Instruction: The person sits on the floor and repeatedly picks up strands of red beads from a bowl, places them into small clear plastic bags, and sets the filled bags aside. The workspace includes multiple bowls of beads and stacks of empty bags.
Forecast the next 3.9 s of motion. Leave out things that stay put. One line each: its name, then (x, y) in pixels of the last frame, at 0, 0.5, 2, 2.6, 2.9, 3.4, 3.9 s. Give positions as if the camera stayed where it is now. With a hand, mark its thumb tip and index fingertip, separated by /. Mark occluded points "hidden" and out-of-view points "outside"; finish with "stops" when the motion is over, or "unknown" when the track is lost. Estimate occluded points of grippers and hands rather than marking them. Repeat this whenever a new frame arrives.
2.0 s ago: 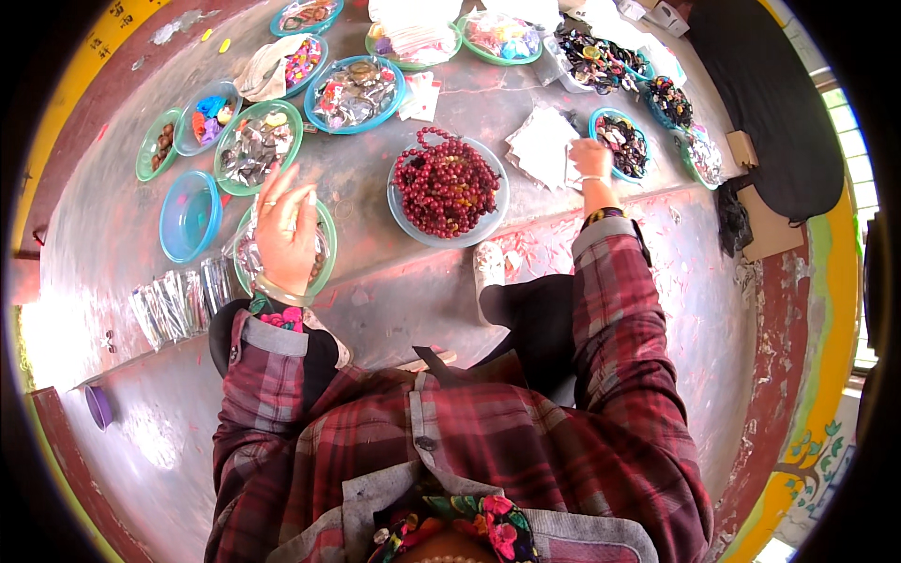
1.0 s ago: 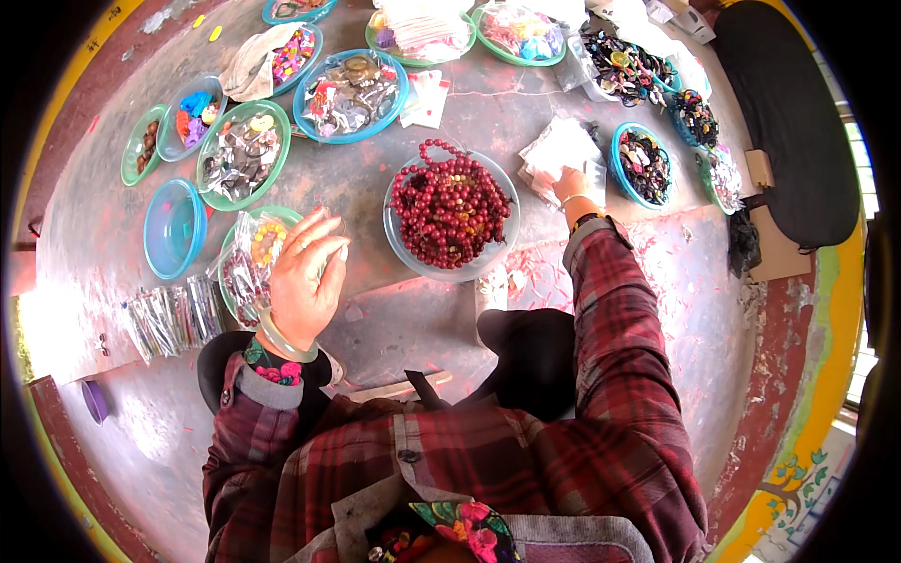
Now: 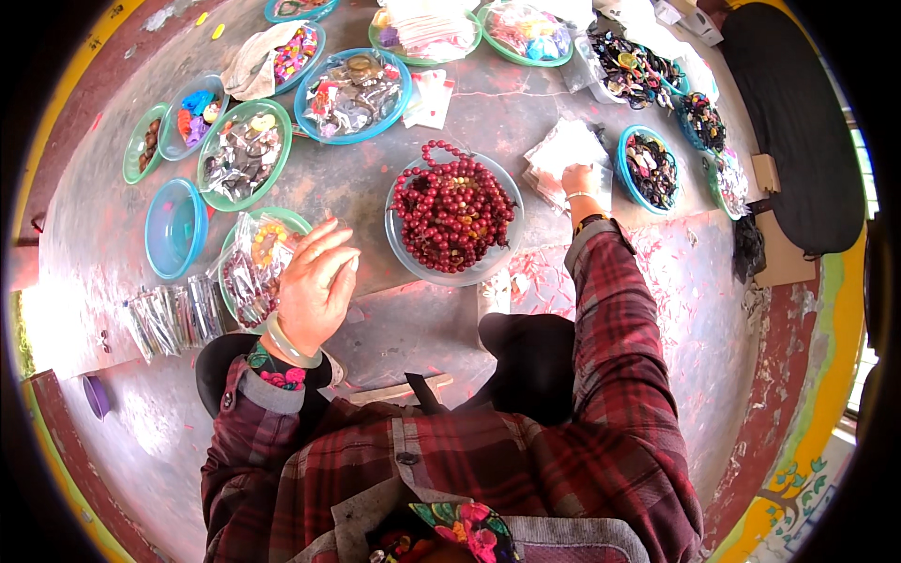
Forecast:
small clear plastic zip bag: (574, 158) (575, 170) (365, 235) (356, 228) (358, 242) (348, 238) (361, 242)
left hand: (350, 262)/(354, 253) (350, 265)/(355, 254) (351, 263)/(357, 264) (351, 245)/(362, 246) (351, 249)/(362, 245) (343, 243)/(358, 241) (349, 249)/(359, 242)
right hand: (566, 168)/(568, 172) (570, 182)/(571, 178) (365, 242)/(368, 242) (365, 247)/(364, 242) (369, 245)/(369, 244) stops

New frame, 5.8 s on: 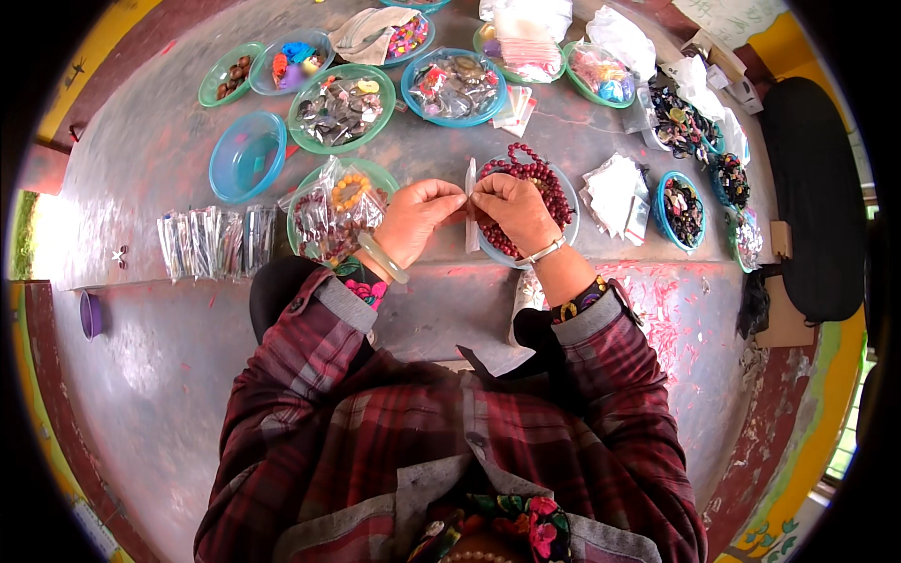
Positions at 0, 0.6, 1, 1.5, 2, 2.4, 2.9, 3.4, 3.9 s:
small clear plastic zip bag: (470, 204) (470, 196) (466, 193) (466, 197) (446, 198) (446, 204) (459, 196) (464, 178) (474, 215)
left hand: (457, 196)/(464, 195) (450, 190)/(459, 190) (457, 195)/(461, 189) (447, 186)/(455, 185) (450, 184)/(448, 191) (453, 191)/(448, 195) (446, 188)/(445, 195) (442, 197)/(448, 176) (451, 207)/(454, 201)
right hand: (475, 193)/(472, 198) (471, 190)/(470, 190) (474, 184)/(467, 183) (485, 179)/(473, 172) (452, 196)/(456, 190) (440, 208)/(453, 199) (463, 191)/(461, 195) (468, 209)/(465, 206) (499, 194)/(497, 188)

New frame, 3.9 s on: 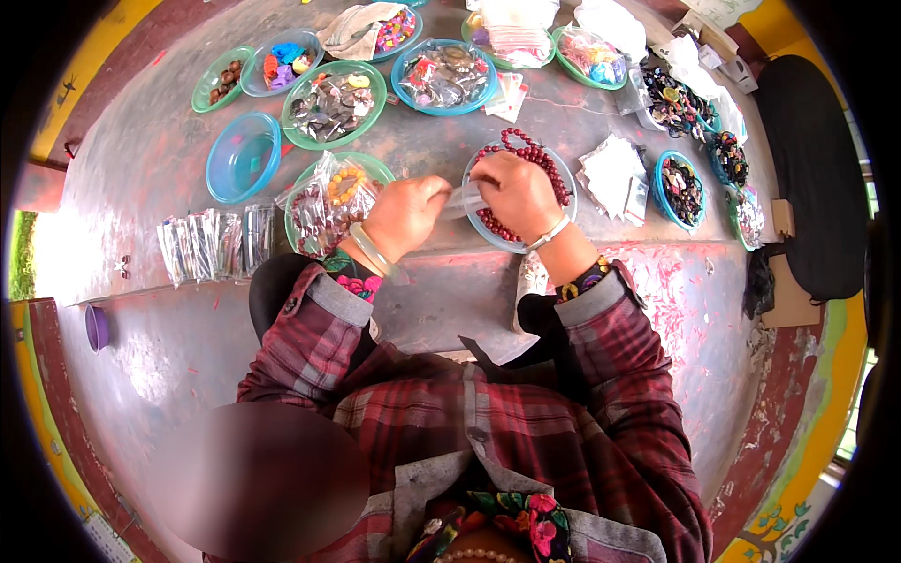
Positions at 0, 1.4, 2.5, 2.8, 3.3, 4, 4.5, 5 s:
small clear plastic zip bag: (463, 201) (480, 198) (464, 150) (450, 142) (458, 152) (457, 159) (472, 183) (472, 179)
dark red bead strand: hidden hidden hidden hidden (517, 172) (520, 154) (483, 146) (479, 164)
left hand: (439, 195)/(442, 189) (458, 190)/(456, 189) (439, 145)/(436, 142) (425, 138)/(423, 135) (430, 148)/(425, 147) (431, 157)/(425, 156) (448, 168)/(445, 167) (447, 166)/(452, 165)
right hand: (486, 179)/(483, 173) (801, 495)/(770, 529) (758, 506)/(733, 527) (661, 143)/(642, 126) (519, 179)/(527, 169) (551, 153)/(549, 148) (512, 146)/(503, 126) (505, 163)/(494, 147)

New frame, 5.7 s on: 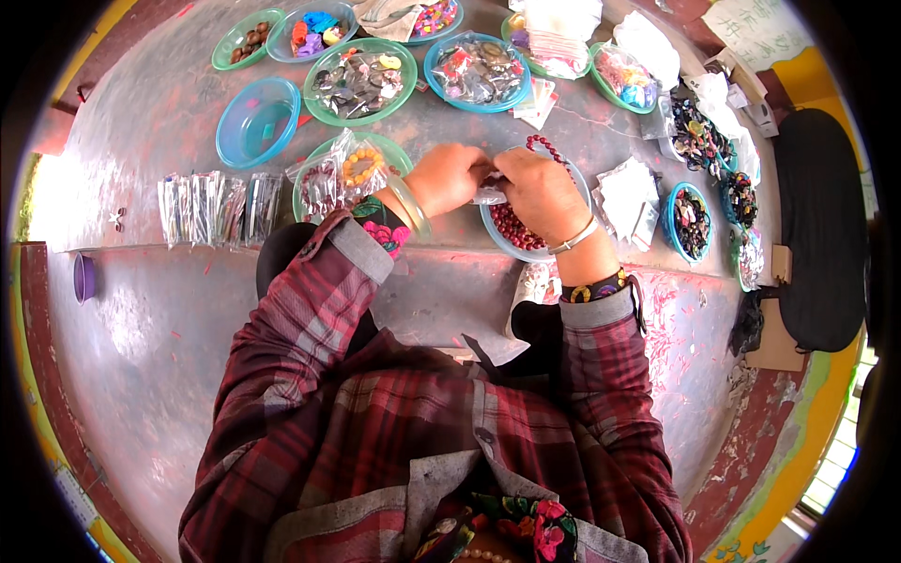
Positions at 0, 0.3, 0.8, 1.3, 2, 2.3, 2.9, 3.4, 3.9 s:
small clear plastic zip bag: (491, 190) (499, 172) (494, 175) (481, 161) (487, 173) (492, 182) (496, 184) (487, 188) (483, 172)
dark red bead strand: hidden hidden hidden (544, 184) (564, 168) (559, 145) (506, 178) (488, 176) (491, 159)
left hand: (487, 170)/(487, 168) (483, 158)/(486, 166) (478, 152)/(485, 160) (463, 150)/(459, 151) (469, 160)/(466, 160) (473, 167)/(472, 168) (480, 172)/(482, 169) (481, 170)/(483, 169) (481, 151)/(484, 155)
right hand: (512, 175)/(501, 169) (530, 170)/(531, 132) (527, 177)/(525, 136) (549, 190)/(552, 191) (588, 173)/(588, 170) (588, 156)/(587, 142) (531, 173)/(526, 167) (512, 178)/(505, 173) (493, 164)/(496, 144)

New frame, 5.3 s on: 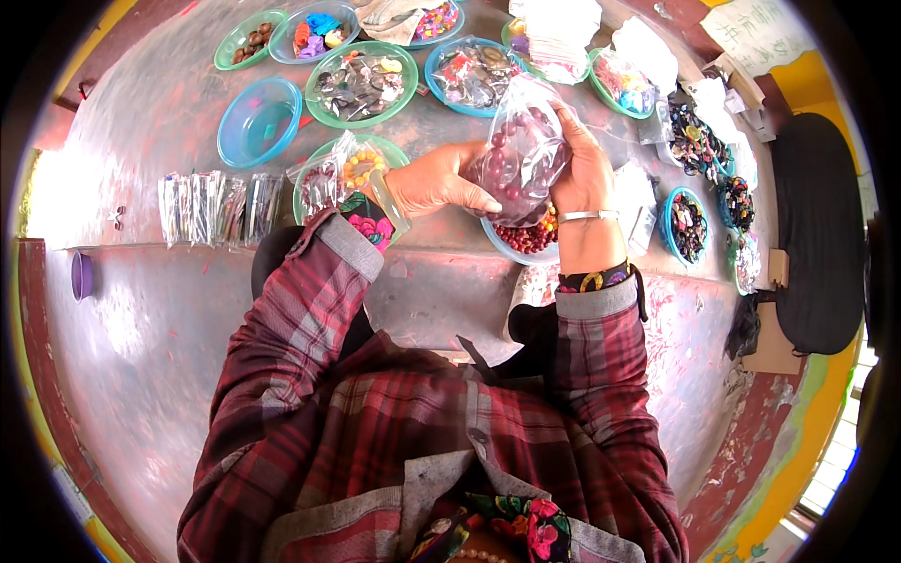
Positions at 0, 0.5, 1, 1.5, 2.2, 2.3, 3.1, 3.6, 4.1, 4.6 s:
small clear plastic zip bag: (521, 155) (517, 141) (516, 142) (492, 153) (333, 154) (347, 173) (376, 208) (378, 202) (372, 200) (368, 197)
left hand: (498, 203)/(520, 160) (488, 154)/(499, 143) (495, 159)/(510, 137) (485, 143)/(503, 140) (314, 132)/(328, 124) (334, 155)/(347, 148) (372, 203)/(372, 186) (366, 195)/(358, 172) (381, 207)/(378, 174) (421, 159)/(411, 158)
right hand: (563, 109)/(546, 101) (562, 128)/(543, 104) (541, 129)/(537, 103) (536, 122)/(521, 115) (538, 115)/(507, 114) (537, 114)/(507, 114) (524, 124)/(499, 127) (525, 129)/(502, 133) (659, 139)/(641, 131) (715, 234)/(710, 238)

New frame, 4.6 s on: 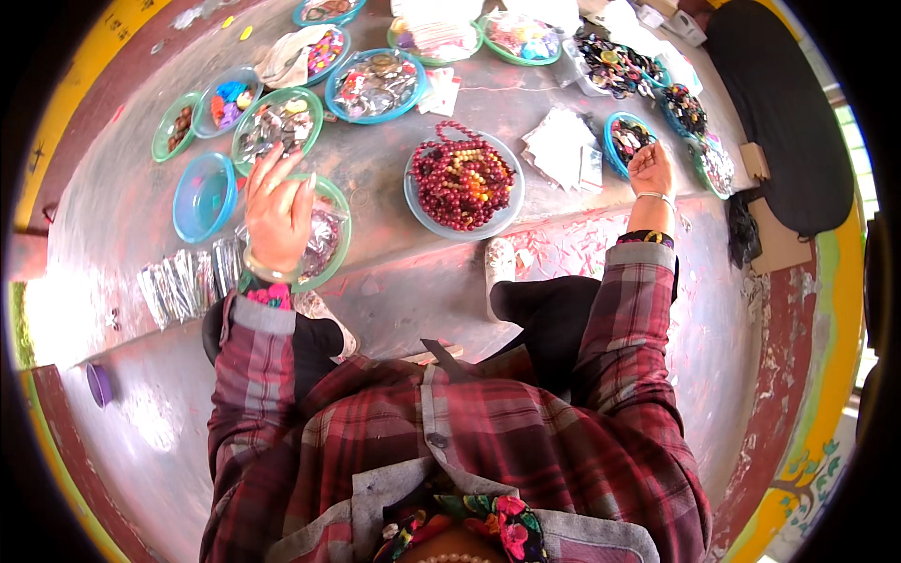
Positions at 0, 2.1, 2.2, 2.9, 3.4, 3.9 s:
small clear plastic zip bag: hidden (578, 166) (578, 166) (571, 151) (570, 132) (410, 178)
left hand: (310, 181)/(304, 184) (395, 203)/(398, 193) (394, 203)/(398, 194) (391, 211)/(394, 201) (392, 209)/(392, 197) (395, 201)/(369, 142)
right hand: (656, 140)/(652, 145) (562, 162)/(562, 165) (563, 162)/(562, 165) (575, 150)/(578, 145) (568, 114)/(567, 115) (427, 121)/(421, 129)

